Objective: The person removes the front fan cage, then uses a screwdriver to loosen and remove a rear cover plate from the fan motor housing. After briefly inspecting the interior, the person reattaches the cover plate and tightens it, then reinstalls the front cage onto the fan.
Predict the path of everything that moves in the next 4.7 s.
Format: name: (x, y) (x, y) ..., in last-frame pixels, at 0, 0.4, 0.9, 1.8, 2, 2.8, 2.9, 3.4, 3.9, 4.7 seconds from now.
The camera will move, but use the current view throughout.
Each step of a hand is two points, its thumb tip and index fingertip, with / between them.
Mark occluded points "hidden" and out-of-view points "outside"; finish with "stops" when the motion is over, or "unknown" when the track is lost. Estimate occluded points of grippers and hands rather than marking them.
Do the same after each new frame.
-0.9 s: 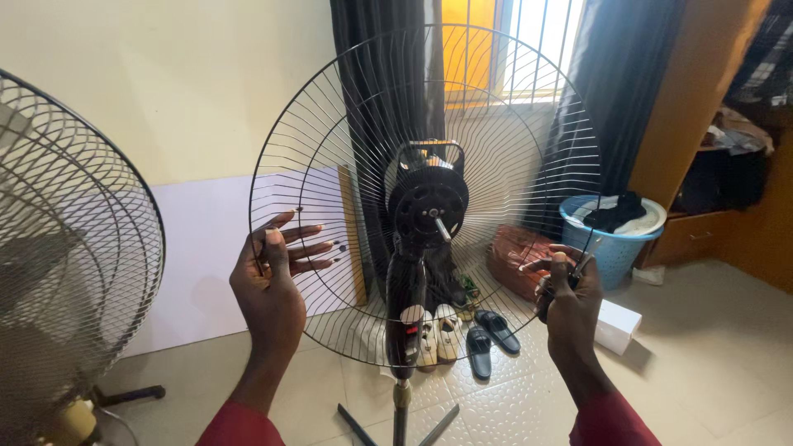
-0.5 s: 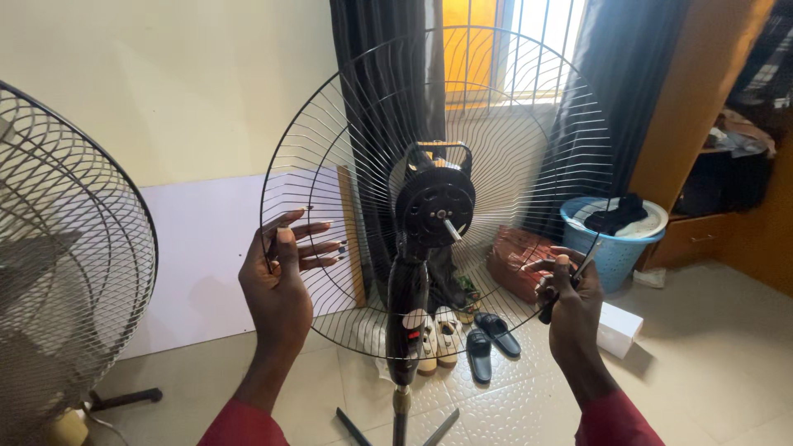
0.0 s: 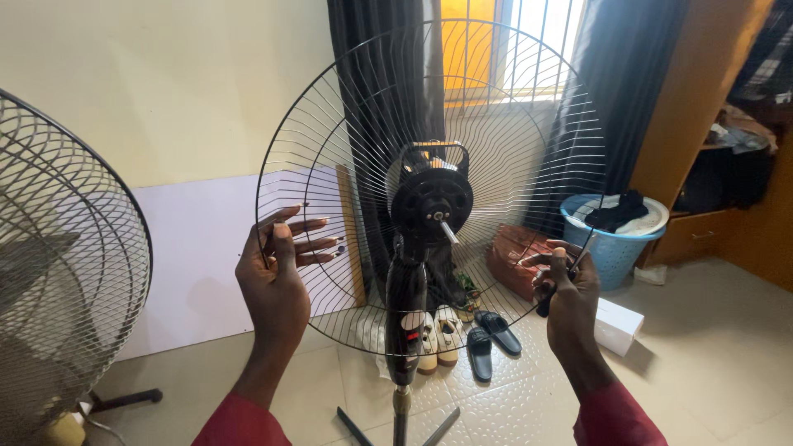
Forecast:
black wire rear fan cage with handle: (432, 192) (429, 192) (430, 188) (424, 189) (413, 208) stops
black-handled screwdriver: (565, 278) (563, 267) (563, 251) (557, 255) (560, 275) outside outside hidden hidden hidden
left hand: (283, 224)/(298, 212) (284, 226)/(297, 215) (292, 229)/(301, 216) (318, 252)/(275, 221) (320, 266)/(210, 241) outside outside unknown
right hand: (560, 250)/(552, 245) (552, 245)/(542, 243) (544, 233)/(535, 240) (526, 243)/(546, 239) (536, 251)/(558, 247) outside outside unknown

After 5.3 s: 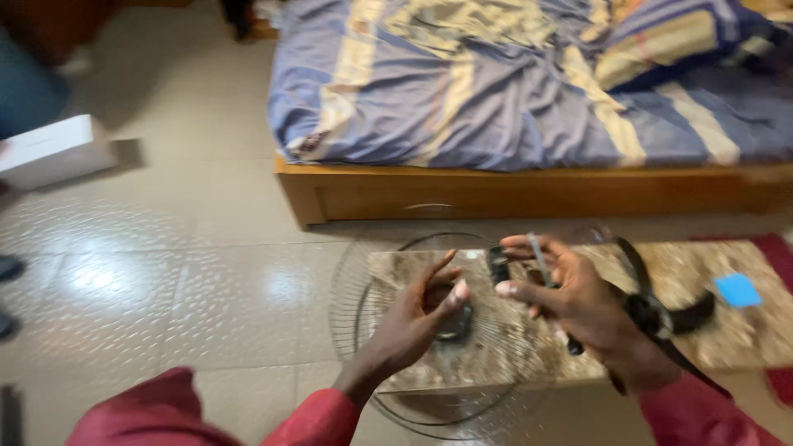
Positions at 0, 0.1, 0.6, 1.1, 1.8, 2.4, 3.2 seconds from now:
black-handled screwdriver: (553, 292) (493, 291) (445, 289) hidden hidden hidden hidden
black plastic locking ring nut: (499, 266) (442, 274) (269, 283) (65, 328) hidden hidden hidden
left hand: (460, 297)/(451, 261) (425, 276)/(425, 241) (274, 269)/(275, 255) (78, 304)/(82, 300) unknown
right hand: (509, 293)/(509, 252) (449, 298)/(446, 256) (439, 289)/(441, 272) (184, 301)/(159, 256) unknown

